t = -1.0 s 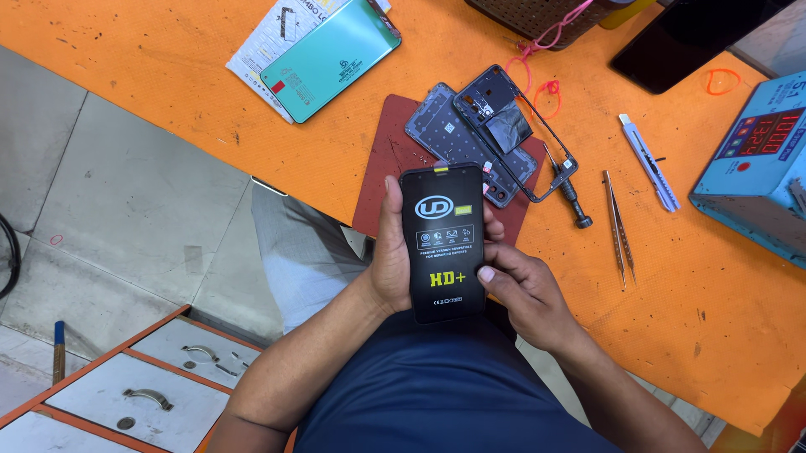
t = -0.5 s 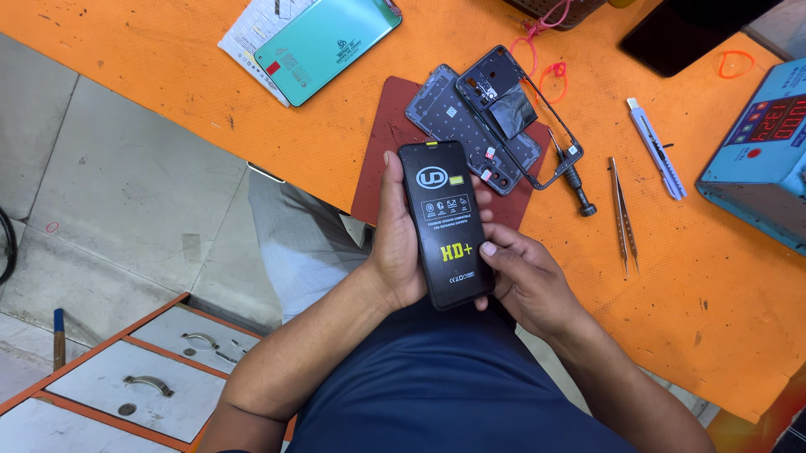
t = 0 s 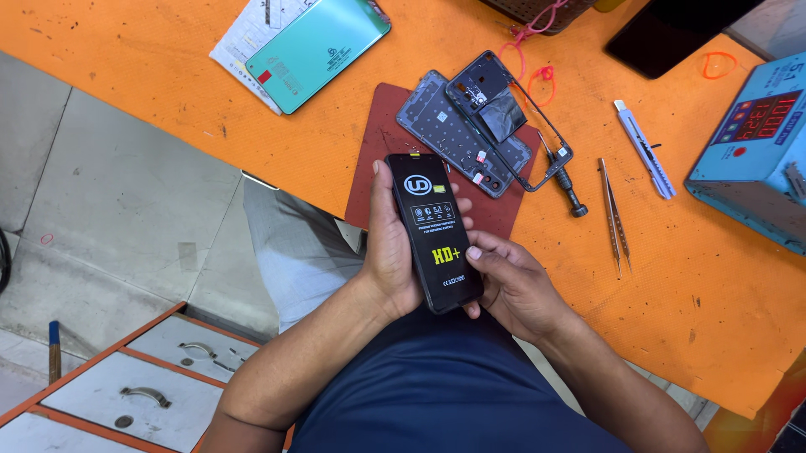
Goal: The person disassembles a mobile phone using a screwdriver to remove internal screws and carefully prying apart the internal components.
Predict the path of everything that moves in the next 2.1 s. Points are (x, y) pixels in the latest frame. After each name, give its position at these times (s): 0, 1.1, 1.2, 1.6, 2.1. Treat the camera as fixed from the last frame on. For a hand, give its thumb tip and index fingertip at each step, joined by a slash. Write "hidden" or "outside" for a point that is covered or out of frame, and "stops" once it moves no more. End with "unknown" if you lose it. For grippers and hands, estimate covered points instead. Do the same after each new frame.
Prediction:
black phone with HD+ screen label: (435, 232) (378, 221) (377, 216) (390, 216) (413, 211)
small thin metal blade: (796, 180) (796, 180) (796, 180) (799, 182) (509, 226)
left hand: (369, 166)/(454, 188) (350, 199)/(380, 165) (356, 198)/(373, 161) (300, 190)/(395, 160) (334, 189)/(374, 164)
right hand: (474, 247)/(448, 245) (666, 222)/(675, 215) (720, 218)/(731, 211) (784, 203)/(795, 195) (515, 240)/(517, 224)

